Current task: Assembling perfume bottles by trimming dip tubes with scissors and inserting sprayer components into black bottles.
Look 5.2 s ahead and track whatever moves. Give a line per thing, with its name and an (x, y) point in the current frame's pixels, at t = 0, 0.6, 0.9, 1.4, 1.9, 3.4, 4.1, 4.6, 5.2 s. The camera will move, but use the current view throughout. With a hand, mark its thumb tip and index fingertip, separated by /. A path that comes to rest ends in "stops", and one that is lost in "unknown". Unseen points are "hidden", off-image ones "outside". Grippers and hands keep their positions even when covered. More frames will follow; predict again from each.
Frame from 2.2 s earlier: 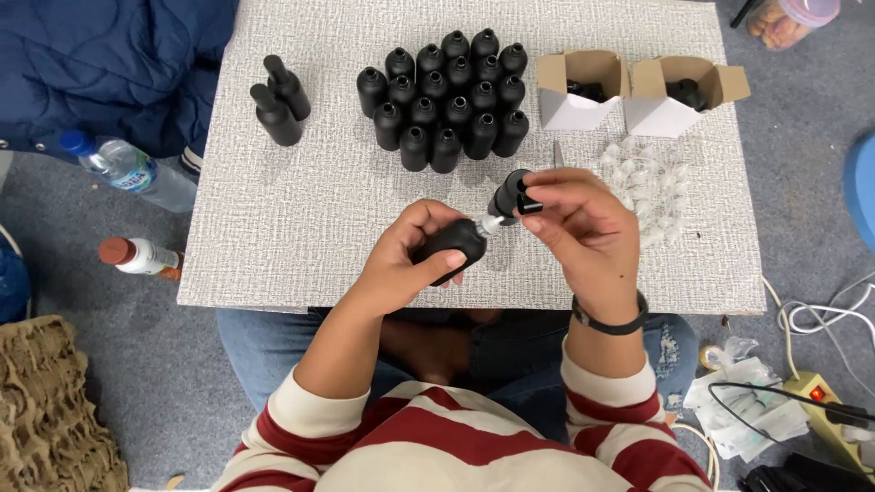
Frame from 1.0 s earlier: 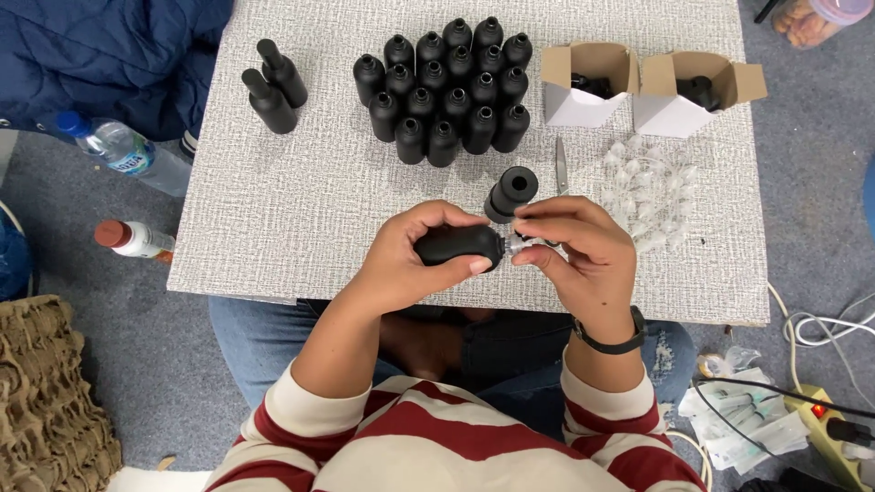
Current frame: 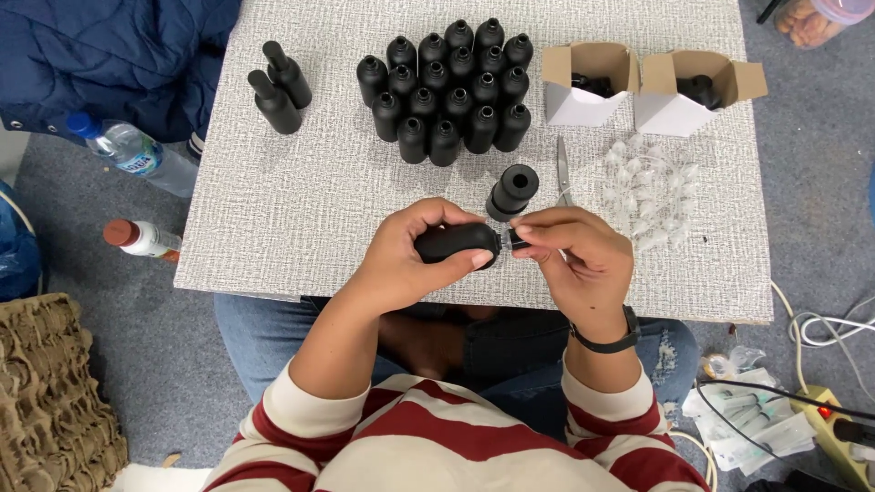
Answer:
matte black bottle with spray pump: (458, 245) (458, 241) (459, 241) (461, 248) (461, 249) (417, 198) (431, 192) (420, 196) (394, 196)
small glossy black collar: (521, 238) (530, 227) (522, 232) (517, 239) (512, 244) (473, 191) (485, 193) (475, 193) (450, 195)
left hand: (481, 255)/(474, 230) (474, 243)/(472, 230) (477, 244)/(474, 228) (483, 254)/(475, 235) (484, 263)/(470, 239) (433, 221)/(427, 192) (445, 214)/(434, 179) (432, 217)/(426, 190) (412, 226)/(416, 184)
right hand: (519, 242)/(518, 234) (531, 231)/(534, 219) (519, 239)/(523, 223) (515, 241)/(516, 238) (509, 242)/(513, 241) (469, 195)/(464, 171) (484, 193)/(474, 180) (488, 198)/(464, 181) (494, 206)/(493, 162)

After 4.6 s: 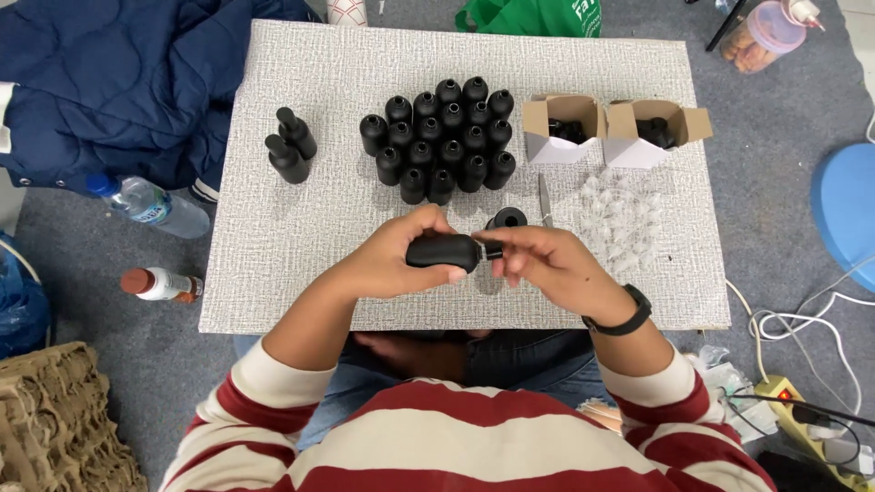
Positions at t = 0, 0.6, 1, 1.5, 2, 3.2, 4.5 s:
matte black bottle with spray pump: (443, 253) (422, 257) (421, 251) (431, 257) (441, 276) (460, 283) (462, 276)
small glossy black collar: (494, 250) (472, 253) (475, 249) hidden hidden hidden hidden
black cylindrical pressing tool: (506, 221) (508, 232) (554, 248) (527, 261) (519, 282) (547, 292) (545, 282)
left hand: (456, 272)/(448, 245) (441, 283)/(441, 244) (439, 277)/(437, 235) (444, 286)/(440, 244) (452, 296)/(443, 265) (477, 310)/(459, 265) (481, 307)/(461, 260)
right hand: (507, 256)/(481, 237) (502, 247)/(500, 210) (561, 264)/(581, 219) (517, 296)/(541, 237) (499, 324)/(505, 248) (525, 325)/(534, 256) (520, 320)/(531, 253)

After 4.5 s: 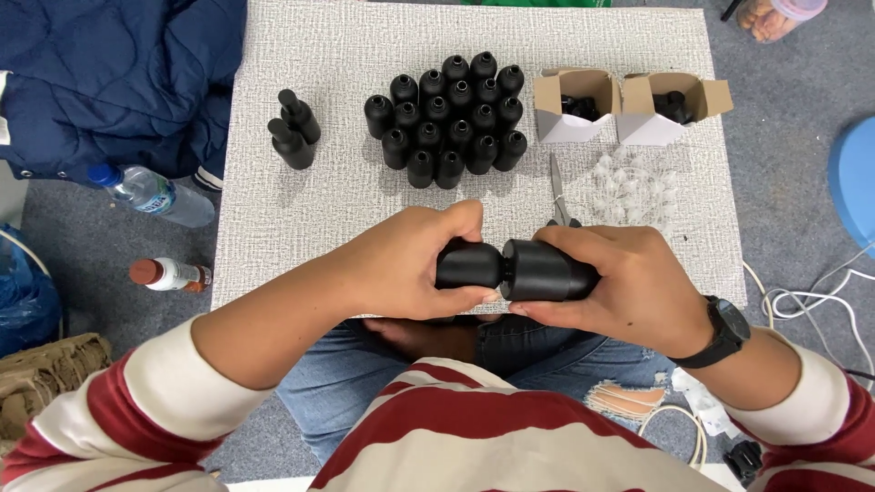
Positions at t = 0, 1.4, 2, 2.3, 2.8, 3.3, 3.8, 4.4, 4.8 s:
matte black bottle with spray pump: (465, 267) (455, 279) (468, 277) (466, 274) (466, 263) (445, 253) (460, 269) (464, 276) (466, 269)
black cylindrical pressing tool: (550, 271) (555, 263) (562, 278) (564, 275) (558, 264) (549, 253) (564, 275) (569, 283) (564, 276)
left hand: (484, 299)/(463, 249) (466, 265)/(467, 294) (486, 305)/(477, 296) (483, 306)/(473, 286) (482, 299)/(458, 257) (456, 223)/(469, 246) (471, 303)/(458, 288) (478, 320)/(437, 287) (470, 303)/(436, 270)
right hand: (525, 311)/(537, 242) (567, 284)/(549, 225) (553, 298)/(559, 239) (552, 298)/(559, 231) (543, 308)/(538, 239) (530, 279)/(539, 213) (551, 294)/(564, 234) (545, 308)/(560, 244) (544, 318)/(554, 243)

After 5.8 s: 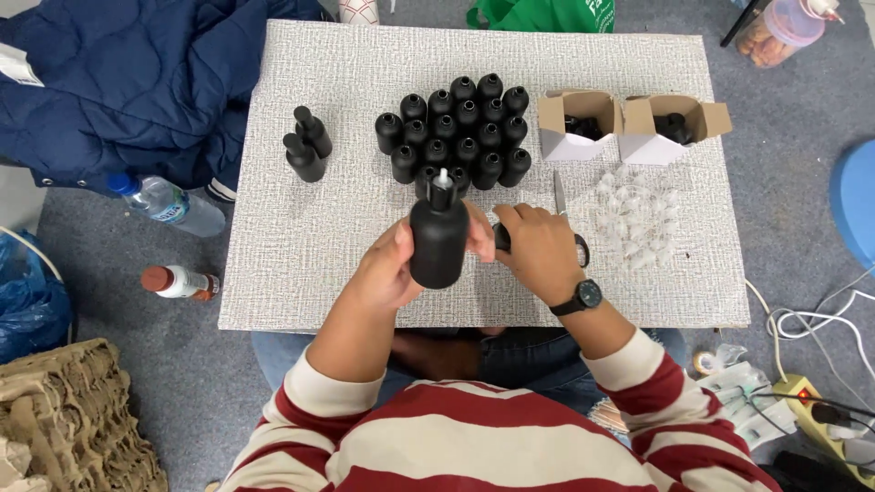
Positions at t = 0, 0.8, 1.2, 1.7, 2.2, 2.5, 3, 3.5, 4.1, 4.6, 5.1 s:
matte black bottle with spray pump: (439, 238) (492, 221) (496, 223) (486, 227) (495, 229) (497, 230) (501, 236) (504, 242) (503, 245) (504, 244) (497, 235)
small glossy black collar: (442, 194) (497, 181) (505, 193) (498, 189) (502, 188) (502, 188) (514, 198) (518, 206) (516, 208) (509, 200) (490, 189)
black cylindrical pressing tool: (506, 238) (527, 235) stops
left hand: (401, 223)/(479, 230) (478, 232)/(493, 196) (496, 242)/(498, 203) (500, 240)/(480, 210) (491, 236)/(468, 220) (474, 223)/(471, 213) (489, 237)/(475, 205) (500, 250)/(479, 207) (507, 259)/(491, 220) (491, 242)/(488, 209) (489, 236)/(487, 213)
right hand: (500, 250)/(498, 212) (471, 259)/(512, 182) (482, 261)/(520, 202) (494, 249)/(514, 201) (481, 272)/(523, 201) (488, 271)/(524, 203) (490, 280)/(527, 208) (500, 280)/(528, 222) (502, 282)/(515, 226) (512, 280)/(535, 217) (519, 270)/(524, 229)

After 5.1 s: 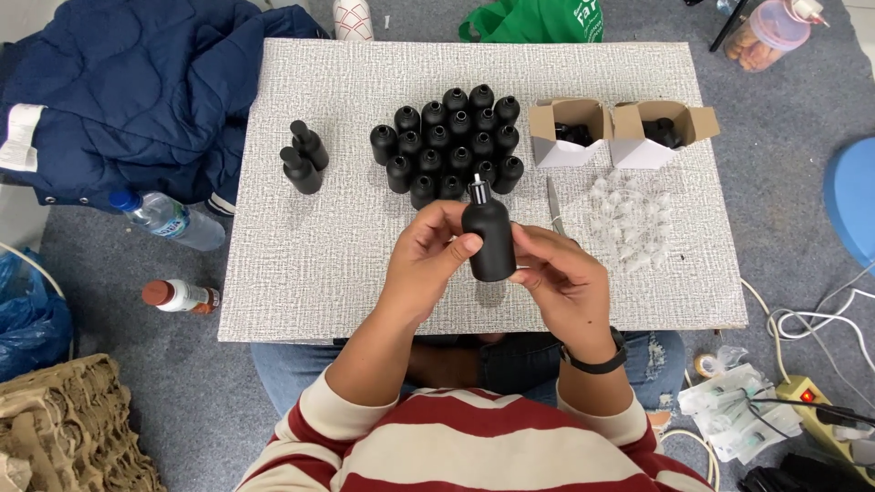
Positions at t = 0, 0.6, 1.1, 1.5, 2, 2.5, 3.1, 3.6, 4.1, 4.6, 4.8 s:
matte black bottle with spray pump: (488, 238) (491, 232) (491, 230) (487, 229) (488, 230) (491, 231) (491, 230) (462, 223) (451, 231) stops
small glossy black collar: (480, 193) (488, 190) (487, 184) (481, 186) (482, 182) (486, 187) (484, 190) (455, 196) (457, 224) stops
left hand: (480, 239)/(478, 216) (496, 240)/(485, 202) (486, 240)/(478, 195) (490, 244)/(484, 199) (480, 239)/(481, 204) (474, 228)/(495, 211) (472, 231)/(485, 214) (464, 237)/(452, 203) (472, 242)/(444, 219) (476, 245)/(449, 223) (475, 247)/(450, 224)
right hand: (511, 272)/(514, 231) (503, 268)/(516, 230) (523, 250)/(512, 232) (515, 253)/(498, 232) (527, 249)/(488, 235) (528, 245)/(485, 239) (530, 247)/(478, 248) (484, 263)/(472, 275) (573, 116)/(567, 111) (563, 127)/(563, 128) (564, 125)/(565, 127)

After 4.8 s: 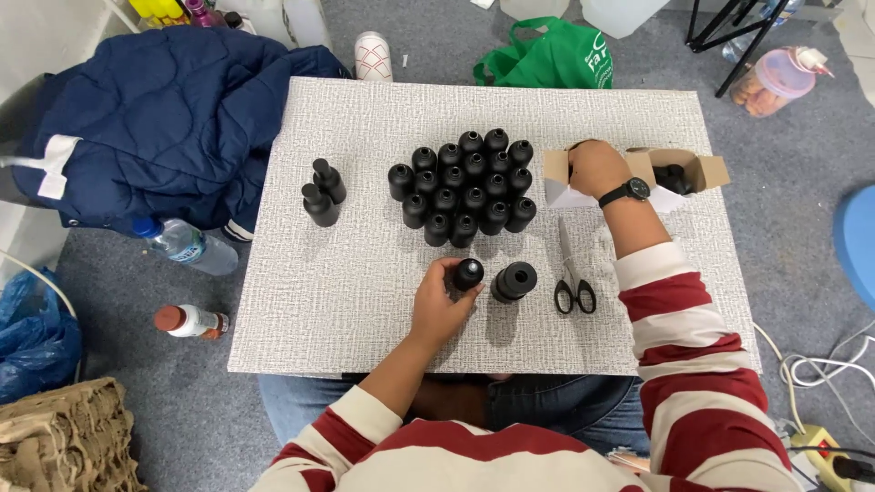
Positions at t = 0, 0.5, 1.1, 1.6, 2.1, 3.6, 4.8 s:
matte black bottle with spray pump: (465, 276) (467, 277) (447, 278) (446, 279) (442, 276) (443, 276) (466, 344)
small glossy black collar: (470, 269) (472, 269) (449, 255) (448, 254) (445, 251) (453, 253) (493, 314)
small black spray nozzle: hidden hidden hidden hidden (583, 156) (565, 251) (535, 306)
left hand: (485, 288)/(461, 264) (486, 290)/(462, 265) (446, 274)/(451, 263) (447, 275)/(448, 263) (442, 271)/(445, 260) (456, 281)/(448, 254) (467, 364)/(473, 328)
right hand: (574, 169)/(576, 170) (575, 165)/(577, 169) (578, 166)/(575, 167) (576, 172)/(572, 168) (574, 168)/(575, 154) (566, 257)/(570, 238) (544, 314)/(546, 293)

